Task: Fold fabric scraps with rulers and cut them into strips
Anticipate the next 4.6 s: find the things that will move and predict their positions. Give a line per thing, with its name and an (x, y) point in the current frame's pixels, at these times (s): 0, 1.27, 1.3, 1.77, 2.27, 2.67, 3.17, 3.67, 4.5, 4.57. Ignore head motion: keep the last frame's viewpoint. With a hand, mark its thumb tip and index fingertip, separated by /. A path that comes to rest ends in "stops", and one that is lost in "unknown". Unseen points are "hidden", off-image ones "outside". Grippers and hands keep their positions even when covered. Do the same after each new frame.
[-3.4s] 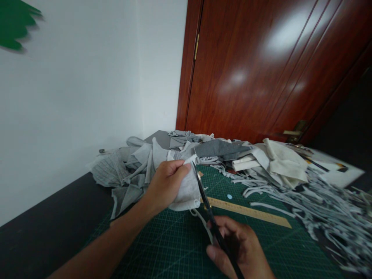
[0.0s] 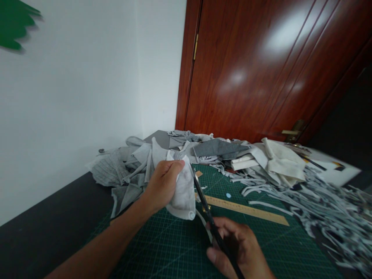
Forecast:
black tailor scissors: (208, 211) (207, 212) (207, 212) (207, 211) (207, 211) (208, 212) (223, 203) (225, 197) (243, 184) (244, 184)
light gray fabric scrap: (184, 191) (187, 195) (187, 195) (186, 198) (185, 204) (182, 206) (190, 203) (197, 220) (216, 210) (216, 210)
left hand: (184, 162)/(175, 178) (188, 164)/(191, 184) (188, 165)/(190, 185) (189, 168)/(186, 189) (191, 174)/(186, 193) (191, 175)/(186, 193) (194, 171)/(200, 189) (218, 199)/(214, 188) (200, 197)/(206, 197) (199, 196)/(207, 198)
right hand: (206, 253)/(206, 230) (203, 251)/(204, 242) (203, 251)/(204, 242) (204, 251)/(203, 240) (203, 252)/(204, 242) (202, 248)/(203, 240) (209, 224)/(212, 215) (211, 223)/(213, 208) (237, 200)/(234, 194) (237, 199)/(233, 194)

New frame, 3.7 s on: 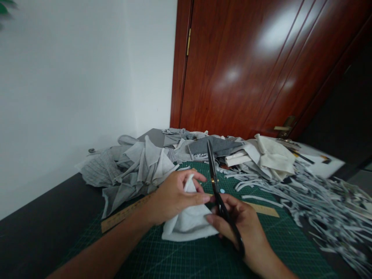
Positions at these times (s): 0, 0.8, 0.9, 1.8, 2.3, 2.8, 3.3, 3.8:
black tailor scissors: (217, 194) (235, 180) (235, 180) (245, 177) (243, 178) (246, 176) (247, 175) (250, 175)
light gray fabric scrap: (189, 218) (208, 207) (209, 207) (220, 205) (217, 200) (219, 199) (220, 199) (218, 195)
left hand: (209, 196)/(207, 185) (193, 194)/(199, 194) (192, 193)/(200, 196) (207, 212)/(212, 200) (208, 212)/(206, 190) (208, 222)/(211, 184) (210, 214)/(210, 184) (217, 220)/(212, 171)
right hand: (202, 220)/(206, 205) (228, 196)/(226, 190) (229, 195)/(225, 190) (240, 185)/(236, 184) (237, 185)/(235, 185) (240, 183)/(238, 183) (240, 182)/(240, 182) (239, 180)/(242, 182)

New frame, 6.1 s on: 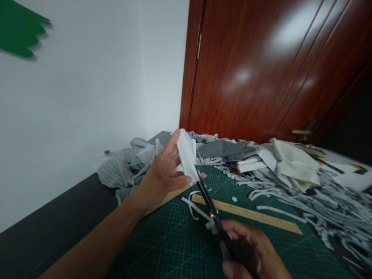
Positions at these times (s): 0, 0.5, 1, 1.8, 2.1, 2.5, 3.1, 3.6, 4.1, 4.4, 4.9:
light gray fabric scrap: (187, 155) (193, 161) (192, 162) (190, 163) (190, 162) (191, 163) (191, 163) (191, 163) (191, 165) (193, 165) (196, 165)
left hand: (199, 180)/(180, 130) (204, 187)/(185, 136) (205, 185)/(184, 138) (203, 183)/(185, 139) (203, 184)/(184, 139) (203, 185)/(183, 141) (203, 185)/(183, 141) (203, 186)/(183, 142) (203, 187)/(184, 144) (205, 188)/(187, 145) (210, 190)/(189, 141)

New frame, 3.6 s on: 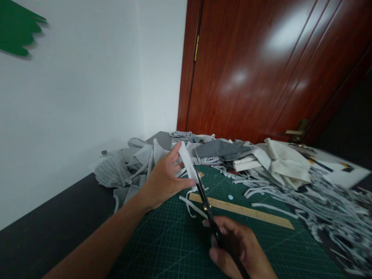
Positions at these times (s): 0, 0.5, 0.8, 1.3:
left hand: (199, 184)/(180, 142) (199, 185)/(181, 144) (201, 186)/(185, 145) (206, 187)/(186, 141)

